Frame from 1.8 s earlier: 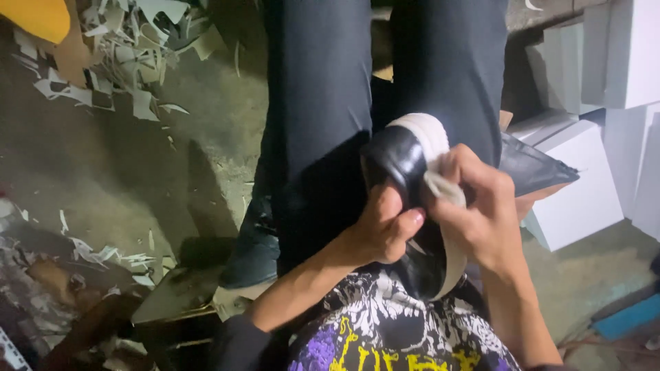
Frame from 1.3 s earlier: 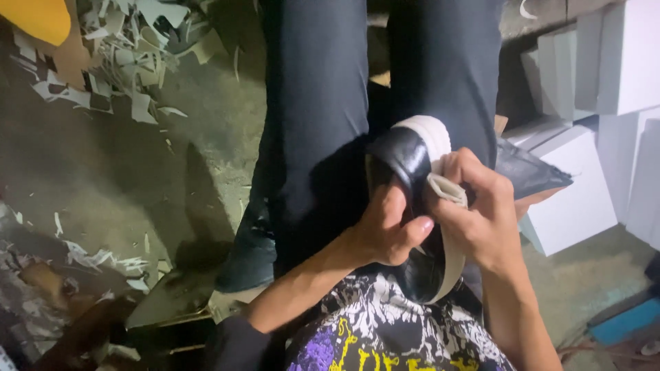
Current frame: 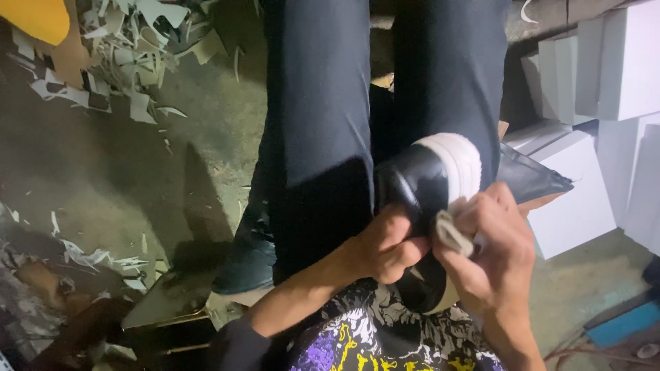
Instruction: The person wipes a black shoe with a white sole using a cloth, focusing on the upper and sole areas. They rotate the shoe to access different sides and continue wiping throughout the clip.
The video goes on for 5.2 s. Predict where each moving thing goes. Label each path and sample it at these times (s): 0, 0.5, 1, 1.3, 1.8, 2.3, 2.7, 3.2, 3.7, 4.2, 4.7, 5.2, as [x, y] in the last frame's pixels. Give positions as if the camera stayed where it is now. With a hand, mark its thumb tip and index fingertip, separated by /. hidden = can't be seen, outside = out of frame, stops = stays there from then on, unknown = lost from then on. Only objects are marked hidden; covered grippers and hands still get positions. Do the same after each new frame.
black slip-on shoe with white sole: [429, 211] [426, 210] [435, 233] [434, 227] [417, 201] [420, 204] [422, 207] [417, 208] [416, 200] [423, 206] [422, 204] [427, 199]
small folded beige cloth: [454, 233] [454, 225] [588, 217] [541, 226] [451, 210] [456, 246] [528, 154] [516, 253] [442, 234] [508, 202] [489, 265] [472, 241]
left hand: [416, 246]/[423, 242] [422, 235]/[399, 241] [419, 248]/[430, 237] [419, 241]/[444, 222] [410, 215]/[409, 217] [410, 212]/[415, 213] [406, 210]/[408, 214] [395, 209]/[398, 197] [408, 207]/[425, 167] [412, 209]/[415, 202] [412, 213]/[409, 212] [418, 208]/[410, 220]
right hand: [439, 232]/[462, 251] [435, 227]/[457, 238] [605, 208]/[582, 225] [538, 226]/[536, 219] [440, 209]/[453, 230] [443, 242]/[461, 262] [495, 157]/[507, 166] [503, 255]/[502, 265] [433, 225]/[448, 249] [482, 207]/[500, 211] [462, 266]/[471, 258] [453, 249]/[458, 250]

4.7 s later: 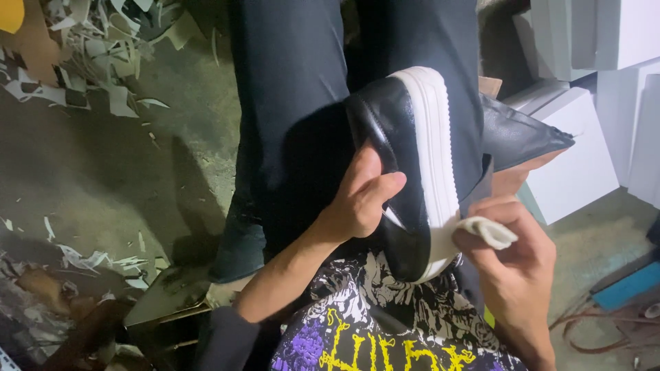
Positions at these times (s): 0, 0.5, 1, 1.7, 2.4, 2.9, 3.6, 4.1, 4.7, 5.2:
black slip-on shoe with white sole: [410, 171] [415, 165] [409, 165] [412, 165] [406, 151] [408, 158] [400, 178] [415, 182] [433, 139] [447, 144]
small folded beige cloth: [487, 232] [468, 208] [457, 211] [470, 203] [449, 203] [461, 209] [440, 138] [420, 72] [627, 186] [521, 195]
left hand: [401, 182]/[397, 181] [406, 175]/[399, 190] [394, 172]/[398, 186] [403, 171]/[397, 195] [426, 206]/[385, 206] [416, 209]/[378, 200] [396, 178]/[381, 97] [418, 234]/[418, 205] [476, 225]/[475, 190] [472, 216]/[482, 201]
right hand: [458, 235]/[467, 226] [447, 218]/[453, 219] [437, 221]/[460, 224] [444, 210]/[464, 211] [413, 204]/[453, 201] [437, 220]/[454, 217] [364, 76]/[392, 90] [408, 68]/[445, 90] outside/[643, 172] [509, 183]/[516, 222]

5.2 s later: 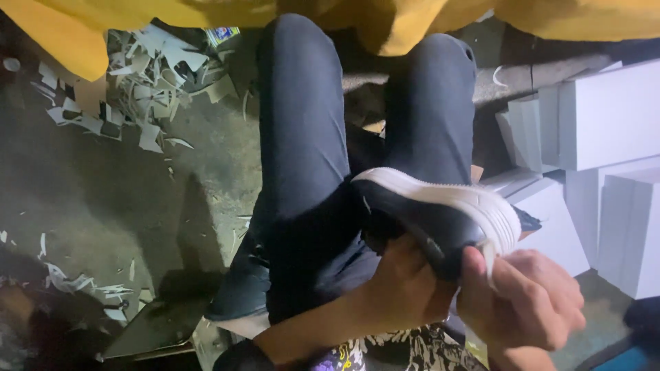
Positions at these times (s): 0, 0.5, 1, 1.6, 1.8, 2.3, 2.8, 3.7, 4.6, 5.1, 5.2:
black slip-on shoe with white sole: [438, 216] [449, 175] [409, 197] [387, 201] [385, 206] [391, 202] [391, 207] [388, 217] [386, 208] [388, 215] [399, 215]
small folded beige cloth: [489, 260] [603, 273] [497, 258] [364, 285] [388, 293] [379, 284] [374, 289] [429, 297] [375, 310] [425, 255] [380, 294]
left hand: [455, 273]/[463, 262] [432, 276]/[428, 289] [425, 307]/[408, 269] [405, 295]/[385, 278] [403, 295]/[384, 286] [409, 300]/[389, 286] [408, 293]/[394, 284] [411, 300]/[386, 280] [383, 303]/[378, 284] [362, 303]/[396, 270] [375, 316]/[397, 281]
right hand: [480, 250]/[486, 280] [634, 264]/[622, 258] [512, 255]/[514, 239] [387, 279]/[380, 280] [401, 288]/[395, 287] [393, 283]/[385, 280] [386, 277]/[389, 284] [460, 279]/[447, 278] [417, 279]/[408, 293] [421, 268]/[424, 254] [391, 292]/[392, 290]

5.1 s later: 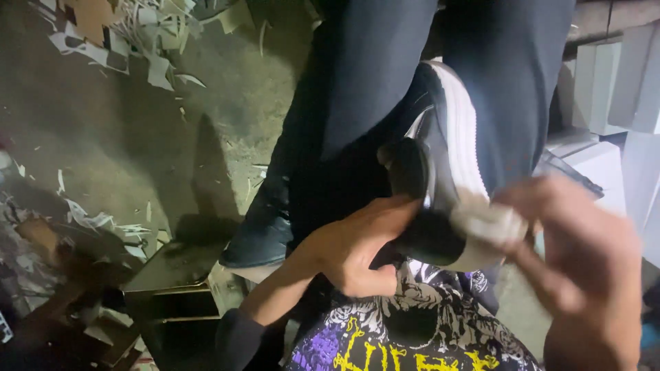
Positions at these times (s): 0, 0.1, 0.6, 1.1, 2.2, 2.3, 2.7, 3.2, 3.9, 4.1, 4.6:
black slip-on shoe with white sole: [441, 170] [447, 173] [453, 176] [407, 176] [420, 182] [422, 168] [426, 158] [424, 174] [443, 186] [446, 193] [429, 196]
small folded beige cloth: [487, 222] [426, 262] [551, 185] [398, 139] [508, 68] [616, 27] [409, 173] [381, 236] [479, 159] [517, 77] [487, 121]
left hand: [399, 270]/[446, 236] [408, 282]/[438, 247] [411, 278]/[452, 231] [402, 265]/[395, 209] [400, 284]/[390, 231] [410, 269]/[391, 221] [374, 161]/[405, 195] [359, 171]/[380, 206] [405, 191]/[422, 200] [412, 191]/[430, 197] [406, 199]/[394, 223]
right hand: [482, 237]/[485, 220] [438, 262]/[441, 260] [552, 194]/[553, 198] [406, 177]/[404, 173] [508, 69]/[540, 82] [605, 53]/[602, 20] [430, 180]/[417, 181] [421, 231]/[416, 227] [524, 144]/[508, 154] [530, 105]/[531, 123] [496, 117]/[503, 134]

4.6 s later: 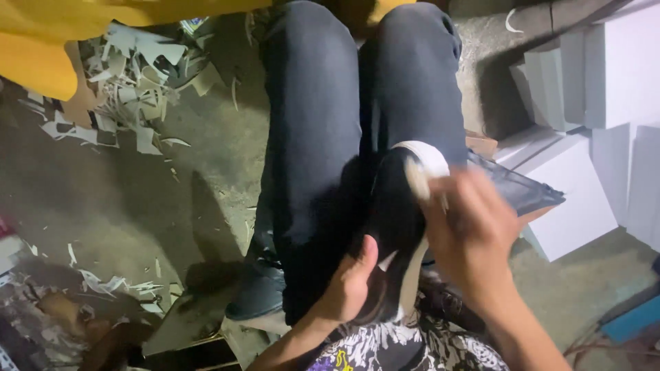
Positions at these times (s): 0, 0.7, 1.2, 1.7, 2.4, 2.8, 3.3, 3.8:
black slip-on shoe with white sole: [397, 232] [407, 242] [406, 229] [416, 224] [417, 225] [433, 235] stops
small folded beige cloth: [418, 179] [534, 261] [475, 157] [495, 188] [479, 248] [516, 214] hidden hidden
left hand: [376, 238]/[370, 261] [328, 312]/[332, 293] [420, 277]/[429, 249] [442, 270]/[445, 251] [448, 280]/[432, 299] [450, 303]/[433, 320] [437, 292]/[418, 319] [433, 303]/[419, 326]
right hand: [424, 175]/[433, 188] [530, 279]/[533, 263] [471, 168]/[468, 167] [483, 185]/[491, 192] [470, 249]/[482, 244] [507, 221]/[518, 211] [651, 160]/[651, 131] [634, 181]/[629, 168]

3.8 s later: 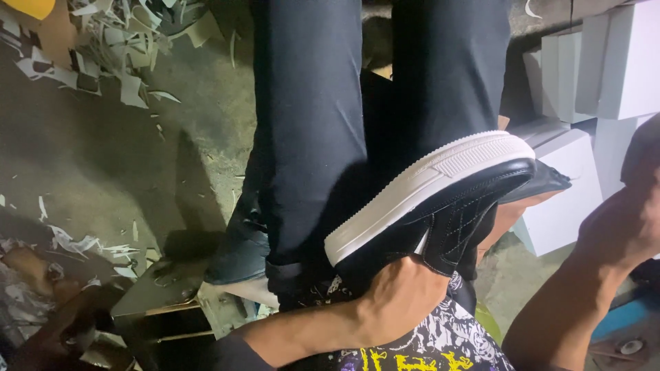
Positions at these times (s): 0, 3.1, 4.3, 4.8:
black slip-on shoe with white sole: [433, 208] [401, 176] outside hidden
small folded beige cloth: hidden [456, 119] outside outside
left hand: [427, 280]/[410, 301] [424, 253]/[403, 271] unknown
right hand: [652, 164]/[648, 150] [472, 120]/[472, 144] outside outside

